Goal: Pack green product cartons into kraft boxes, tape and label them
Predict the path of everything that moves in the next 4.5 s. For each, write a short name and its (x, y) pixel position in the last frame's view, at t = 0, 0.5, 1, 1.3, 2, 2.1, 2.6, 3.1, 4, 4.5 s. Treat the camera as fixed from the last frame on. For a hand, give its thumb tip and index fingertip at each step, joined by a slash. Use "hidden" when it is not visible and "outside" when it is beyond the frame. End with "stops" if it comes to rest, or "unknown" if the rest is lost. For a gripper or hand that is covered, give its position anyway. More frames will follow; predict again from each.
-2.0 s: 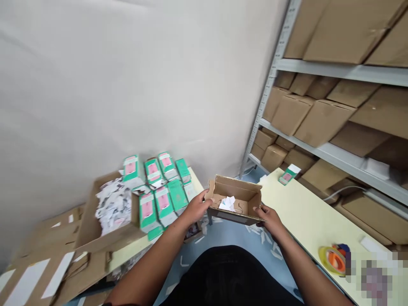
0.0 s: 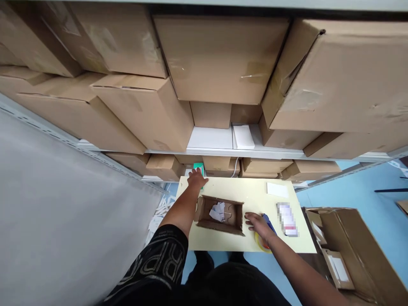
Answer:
small kraft box with white labels: (220, 215) (220, 215) (224, 218) (224, 215) (223, 211) (222, 211) (222, 213) (221, 214) (217, 223) outside
green and pink product carton: (199, 169) (193, 178) (222, 207) (226, 214) (222, 214) (222, 214) (227, 212) (220, 213) (217, 226) outside
left hand: (208, 179)/(199, 169) (196, 179)/(189, 173) (203, 219)/(221, 203) (209, 220)/(226, 212) (207, 224)/(221, 213) (207, 224)/(221, 212) (215, 221)/(227, 213) (201, 217)/(202, 201) (198, 254)/(205, 249) outside
right hand: (246, 215)/(244, 214) (250, 216)/(249, 217) (244, 213)/(241, 214) (243, 215)/(239, 214) (241, 210)/(241, 206) (242, 210)/(242, 206) (245, 212)/(245, 217) (238, 217)/(240, 218) (235, 215)/(241, 221) unknown

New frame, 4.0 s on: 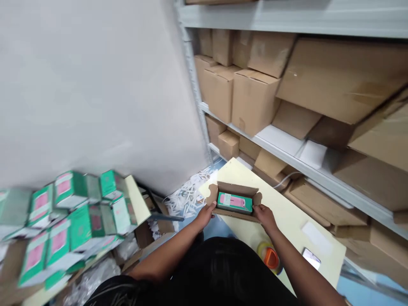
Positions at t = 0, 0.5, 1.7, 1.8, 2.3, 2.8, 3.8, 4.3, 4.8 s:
small kraft box with white labels: (235, 201) (174, 210) (77, 244) (78, 239) (68, 245) (57, 258) (165, 231) (234, 214) (248, 203)
green and pink product carton: (235, 202) (162, 222) (48, 260) (50, 256) (42, 261) (36, 272) (160, 235) (232, 216) (247, 205)
small white paper scrap: hidden hidden hidden hidden outside outside (145, 232) (222, 205) (241, 195)
left hand: (215, 201)/(219, 206) (128, 252)/(145, 240) unknown

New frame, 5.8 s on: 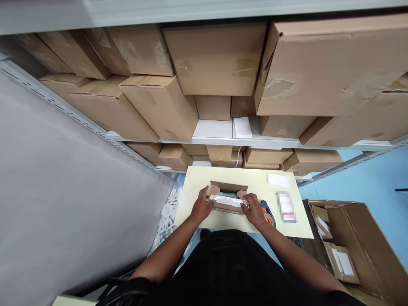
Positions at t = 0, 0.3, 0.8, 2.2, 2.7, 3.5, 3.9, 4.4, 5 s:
small kraft box with white labels: (228, 198) (228, 202) (228, 201) (224, 203) (219, 204) (222, 204) (223, 204) (225, 202) (226, 202)
blue and orange tape dispenser: (267, 214) (267, 214) (267, 214) (234, 195) (226, 195) (222, 195) stops
left hand: (213, 199)/(209, 186) (215, 198)/(214, 183) (216, 204)/(216, 194) (218, 201)/(220, 198) (213, 187)/(217, 194) (211, 189)/(212, 194) (207, 192)/(210, 195) (208, 195)/(211, 197) (220, 210)/(217, 190)
right hand: (243, 203)/(242, 197) (243, 205)/(245, 197) (241, 205)/(244, 195) (239, 200)/(238, 186) (231, 201)/(231, 188) (225, 201)/(226, 189) (225, 204)/(227, 190) stops

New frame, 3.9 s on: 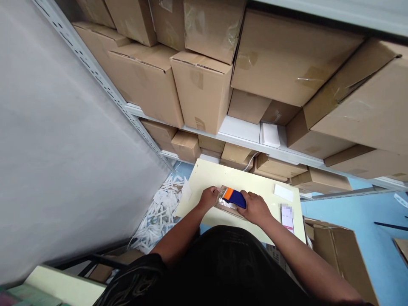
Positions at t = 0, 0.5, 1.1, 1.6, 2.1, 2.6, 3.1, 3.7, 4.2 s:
blue and orange tape dispenser: (234, 198) (235, 199) (234, 198) (239, 201) (288, 218) (271, 225) (266, 226) (263, 215) (269, 215)
left hand: (218, 190)/(220, 193) (216, 192)/(218, 196) (228, 211)/(228, 190) (227, 210)/(226, 190) (227, 209)/(226, 190) (226, 209)/(226, 189) (226, 210)/(226, 190) (224, 207)/(219, 194) (221, 197)/(218, 194)
right hand: (238, 207)/(241, 193) (237, 206)/(241, 194) (237, 206)/(241, 195) (241, 210)/(246, 199) (288, 226)/(290, 214) (261, 217)/(267, 219) (265, 222)/(269, 224) (265, 212)/(266, 213) (254, 201)/(249, 201)

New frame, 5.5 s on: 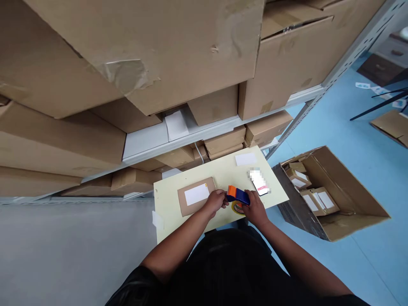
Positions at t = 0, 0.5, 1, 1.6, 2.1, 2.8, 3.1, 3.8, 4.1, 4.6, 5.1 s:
blue and orange tape dispenser: (238, 199) (238, 200) (244, 214) (232, 222) (216, 218) (217, 198) (217, 230) (215, 191) (216, 219) (212, 188) (211, 231)
left hand: (228, 191)/(228, 197) (226, 190)/(226, 195) (223, 186)/(221, 184) (218, 180)/(219, 176) (181, 216)/(188, 195) (197, 221)/(191, 198) (204, 212)/(192, 193) (193, 209)/(184, 192) (196, 208)/(185, 192) (195, 220)/(190, 201) (198, 211)/(189, 196)
right hand: (245, 205)/(243, 190) (238, 206)/(239, 197) (244, 213)/(244, 209) (232, 218)/(231, 217) (219, 212)/(218, 214) (216, 192)/(216, 195) (219, 221)/(217, 220) (213, 184)/(214, 187) (218, 209)/(216, 211) (209, 183)/(211, 186) (215, 219)/(214, 218)

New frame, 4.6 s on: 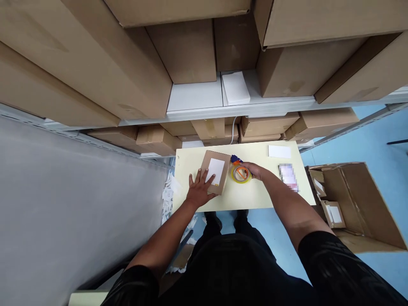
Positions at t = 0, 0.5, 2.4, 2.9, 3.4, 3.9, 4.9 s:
blue and orange tape dispenser: (240, 170) (232, 210) (234, 202) (240, 181) (241, 204) (249, 208) (251, 216)
left hand: (217, 195)/(215, 176) (222, 188)/(216, 171) (222, 189)/(214, 169) (217, 191)/(216, 172) unknown
right hand: (238, 163)/(237, 168) (238, 200)/(234, 199) (235, 194)/(234, 192) (239, 175)/(239, 177) (241, 200)/(240, 197) (249, 203)/(248, 198) (247, 211)/(248, 209)

